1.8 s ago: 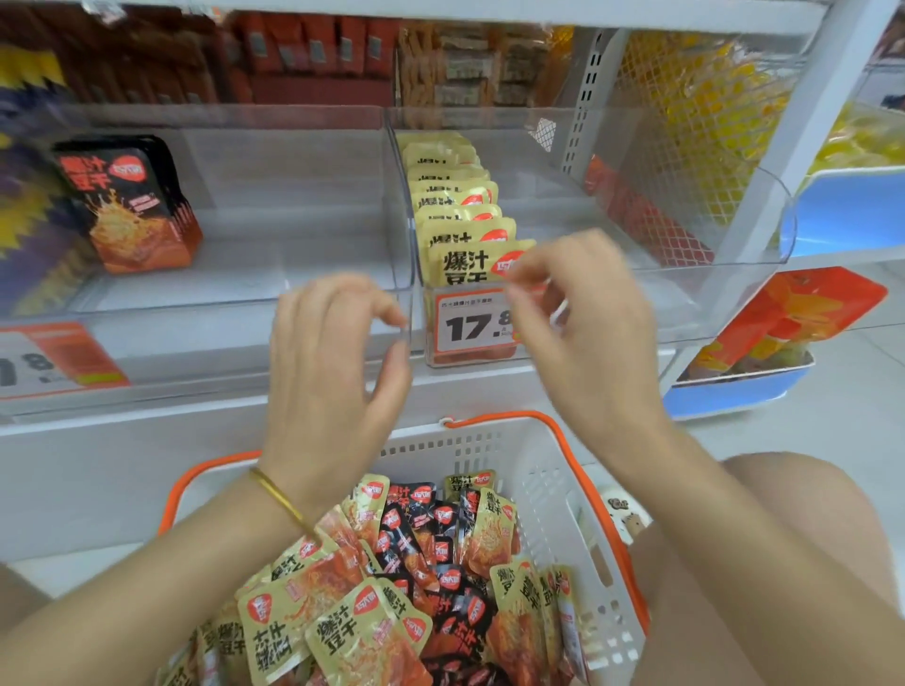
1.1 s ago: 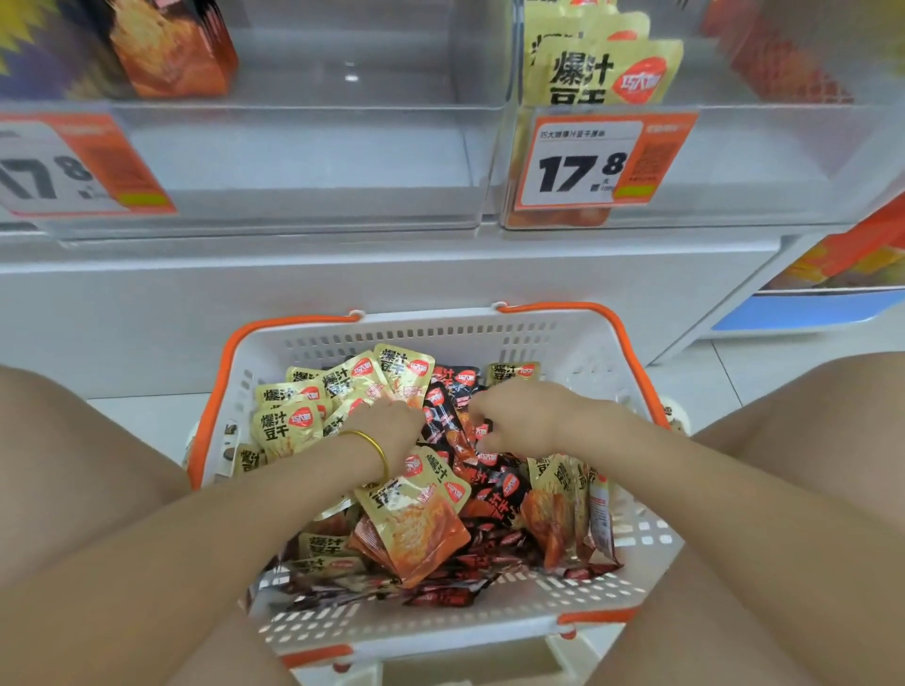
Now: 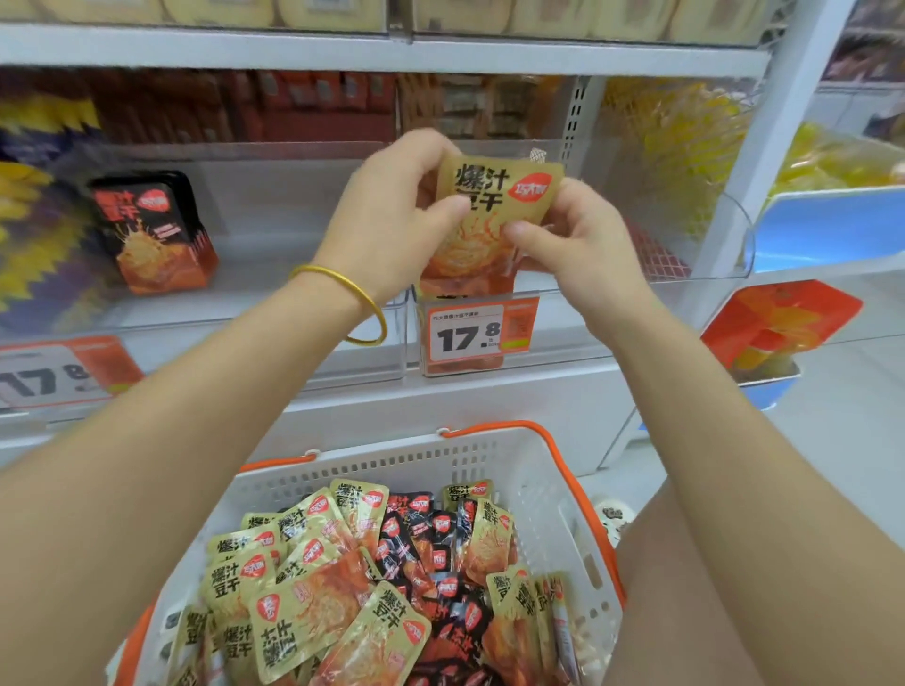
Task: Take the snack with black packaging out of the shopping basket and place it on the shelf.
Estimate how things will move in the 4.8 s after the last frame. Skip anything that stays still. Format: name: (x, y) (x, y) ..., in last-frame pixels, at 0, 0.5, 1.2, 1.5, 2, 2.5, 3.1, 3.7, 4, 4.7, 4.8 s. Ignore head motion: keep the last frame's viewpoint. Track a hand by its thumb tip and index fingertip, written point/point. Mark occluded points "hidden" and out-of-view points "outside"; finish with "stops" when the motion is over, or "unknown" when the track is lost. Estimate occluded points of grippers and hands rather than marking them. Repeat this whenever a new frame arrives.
yellow snack packet: (484, 226) (481, 273) (483, 286) stops
black snack packet: hidden hidden hidden hidden hidden (424, 572) (322, 455) (147, 229) (161, 231) (151, 240) (151, 240)
left hand: (463, 195)/(466, 177) (458, 228)/(457, 232) (444, 279)/(433, 276) (441, 294)/(436, 283) (373, 525)/(372, 520) (353, 520)/(360, 517) (310, 431)/(293, 391) (128, 270)/(127, 280) (119, 269)/(130, 289) (139, 296)/(149, 299) (212, 359)/(220, 358)
right hand: (505, 231)/(506, 199) (524, 249)/(501, 252) (505, 257)/(503, 257) (542, 259)/(529, 249) (449, 529)/(440, 528) (404, 544)/(415, 547) (329, 448)/(324, 427) (157, 269)/(177, 242) (178, 256)/(194, 255) (149, 252)/(170, 234) (244, 346)/(257, 338)

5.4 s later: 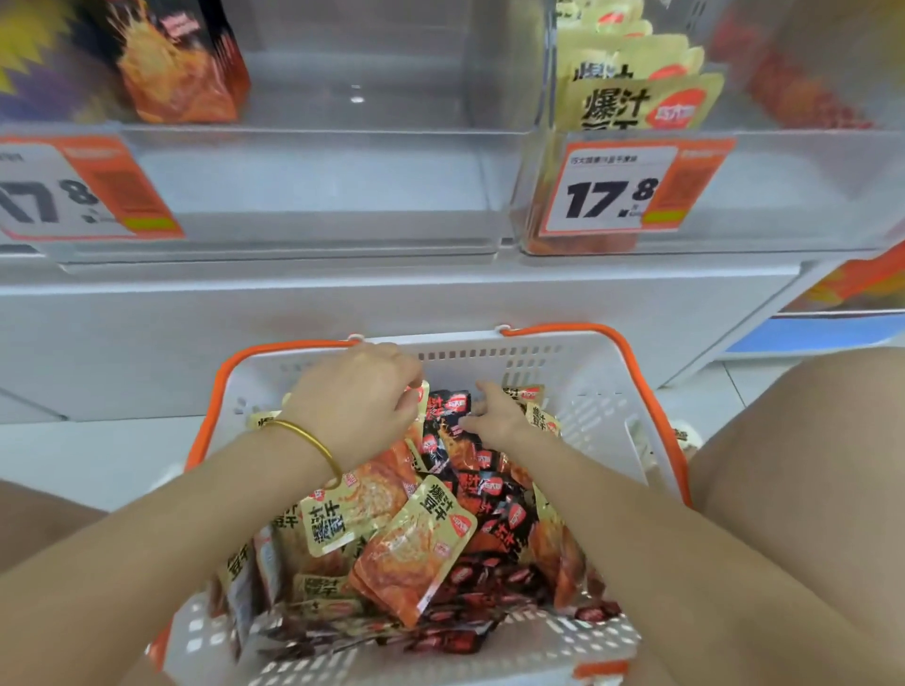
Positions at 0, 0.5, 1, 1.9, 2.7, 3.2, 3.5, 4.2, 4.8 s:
black snack packet: (455, 427) (451, 389) outside (170, 34) (155, 42) (155, 42) (155, 42) (155, 42) hidden
black snack packet: hidden hidden hidden hidden (467, 424) (497, 421) (450, 394) (229, 10) (178, 40)
left hand: (419, 374)/(421, 375) (437, 358)/(426, 315) outside (99, 39)/(125, 69) (416, 370)/(424, 374) (426, 377)/(431, 370) (440, 359)/(427, 342) (97, 51)/(105, 64) (111, 64)/(122, 68)
right hand: (459, 423)/(477, 391) (469, 354)/(460, 354) outside (162, 65)/(193, 68) (490, 422)/(496, 409) (508, 402)/(506, 406) (469, 357)/(466, 349) (179, 9)/outside (154, 46)/(187, 47)

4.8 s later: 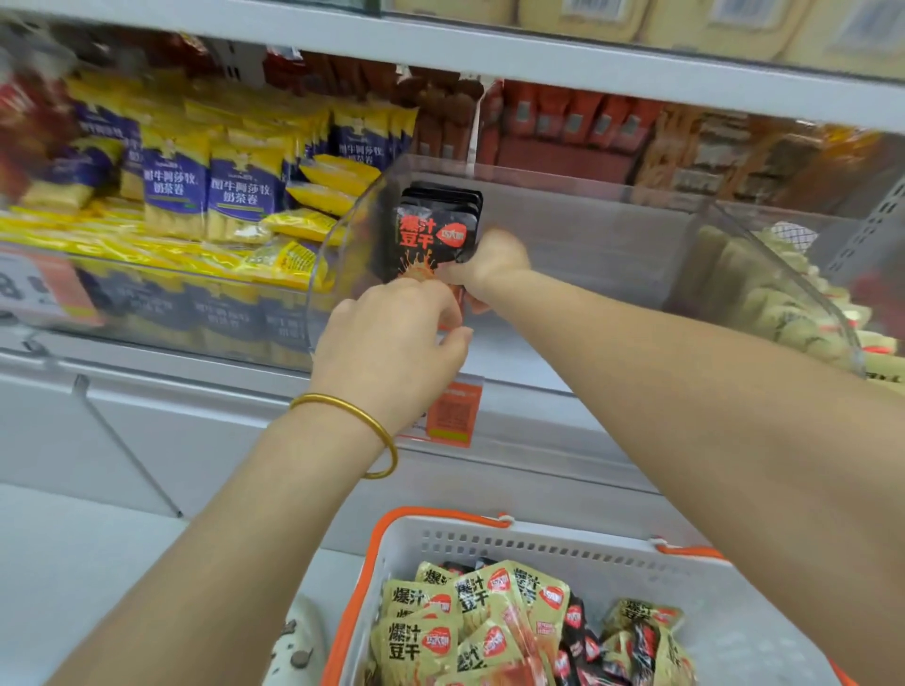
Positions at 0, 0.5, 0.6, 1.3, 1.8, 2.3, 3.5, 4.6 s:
black snack packet: (431, 252) (411, 254) (411, 254) (411, 254) (411, 254) (411, 254) hidden hidden
black snack packet: hidden hidden hidden outside (698, 630) (481, 266) (428, 272) (428, 272)
left hand: (467, 316)/(460, 312) (632, 460)/(610, 469) (661, 570)/(630, 572) (606, 620)/(598, 622) (668, 554)/(677, 539) (467, 316)/(450, 315) (639, 477)/(607, 490) (658, 634)/(644, 581)
right hand: (436, 268)/(458, 271) (666, 438)/(706, 432) (668, 568)/(690, 569) (637, 666)/(652, 672) (727, 588)/(711, 565) (475, 315)/(481, 286) (673, 488)/(719, 486) (690, 617)/(706, 625)

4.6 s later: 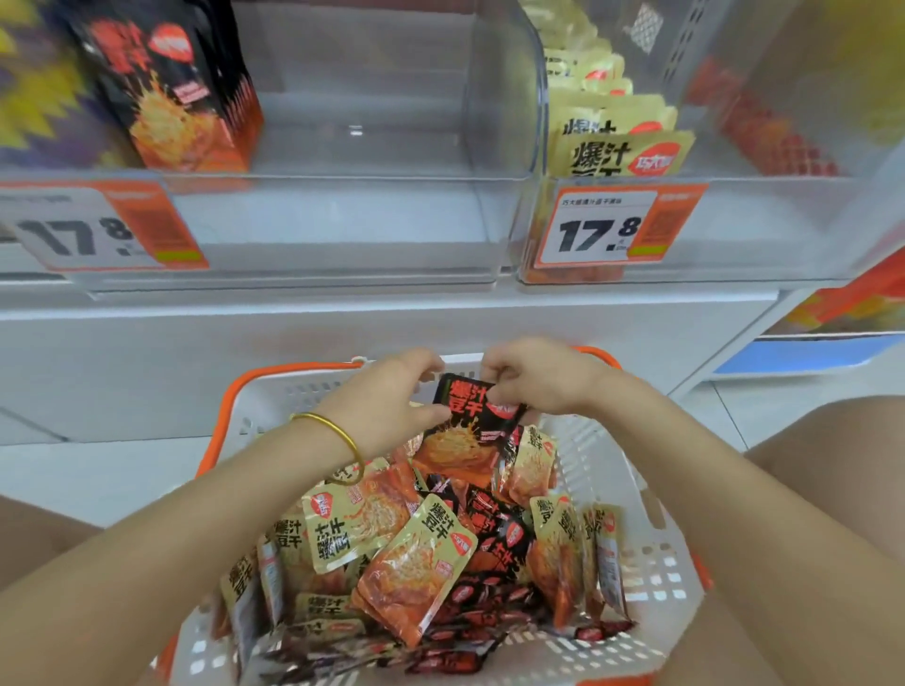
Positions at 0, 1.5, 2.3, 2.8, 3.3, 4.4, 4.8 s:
black snack packet: (467, 429) (184, 93) (155, 90) (155, 90) (155, 90) (155, 90) hidden
black snack packet: hidden hidden hidden hidden hidden (209, 66) (178, 99)
left hand: (451, 404)/(447, 370) (166, 114)/(174, 132) (434, 404)/(428, 410) (439, 420)/(439, 427) (434, 422)/(437, 426) (160, 107)/(155, 140) (144, 123)/(164, 154)
right hand: (489, 389)/(494, 389) (190, 140)/(205, 129) (503, 456)/(506, 462) (505, 495)/(504, 497) (508, 479)/(506, 490) (208, 135)/(208, 89) (215, 152)/(208, 149)

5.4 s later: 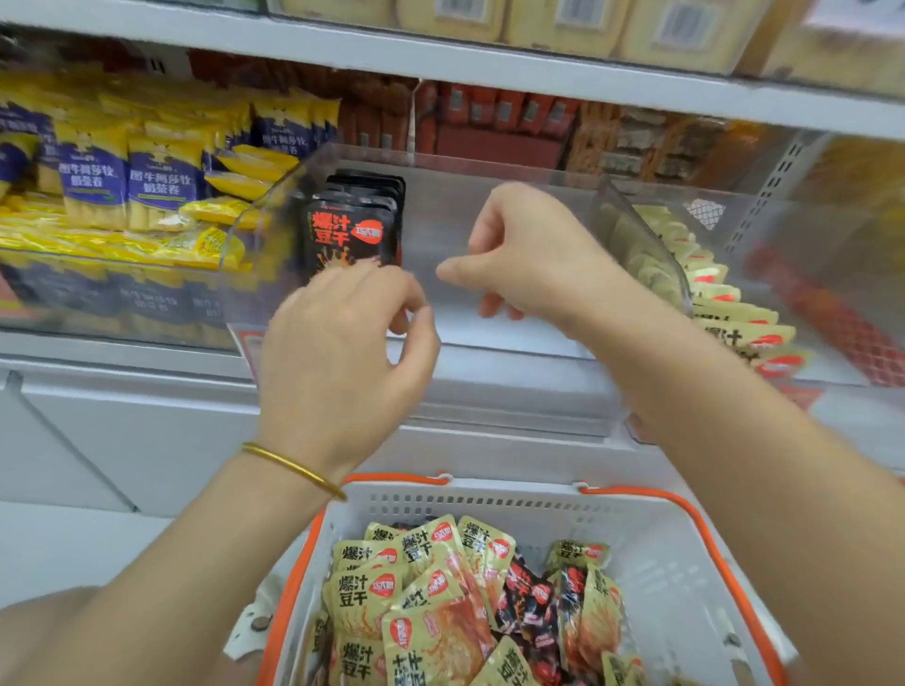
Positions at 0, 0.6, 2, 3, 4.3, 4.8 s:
black snack packet: hidden hidden (387, 267) (361, 272) stops
left hand: (414, 302)/(409, 312) (555, 575)/(555, 570) (385, 290)/(366, 300) (512, 392)/(504, 395) (537, 557)/(530, 517) (557, 513)/(565, 511)
right hand: (431, 266)/(471, 264) outside (389, 308)/(391, 281) (536, 386)/(573, 379) (586, 552)/(600, 544) (591, 522)/(602, 513)

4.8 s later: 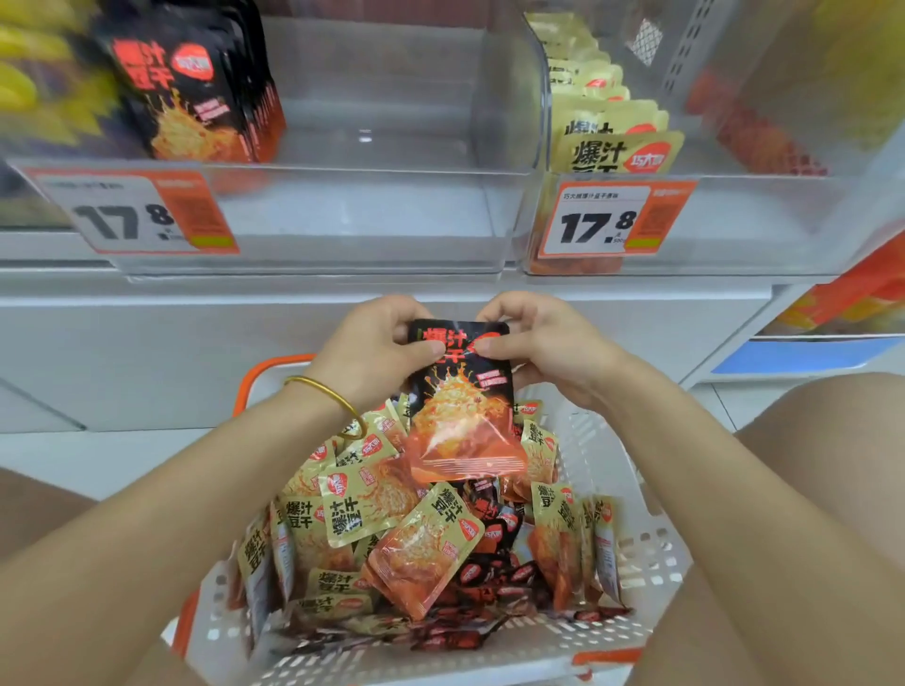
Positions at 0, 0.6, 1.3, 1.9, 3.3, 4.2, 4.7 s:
black snack packet: (461, 400) outside (153, 87) hidden (125, 71) hidden hidden
black snack packet: hidden hidden hidden hidden (389, 204) (158, 91) (135, 72)
left hand: (438, 343)/(440, 337) (149, 60)/(165, 72) (165, 112)/(177, 131) (446, 413)/(446, 408) (336, 111)/(331, 82) (178, 109)/(182, 136) (162, 79)/(171, 117)
right hand: (473, 348)/(477, 335) (262, 60)/(252, 10) (192, 136)/(227, 133) (511, 423)/(514, 430) (385, 216)/(374, 187) (219, 166)/(225, 168) (209, 145)/(230, 118)

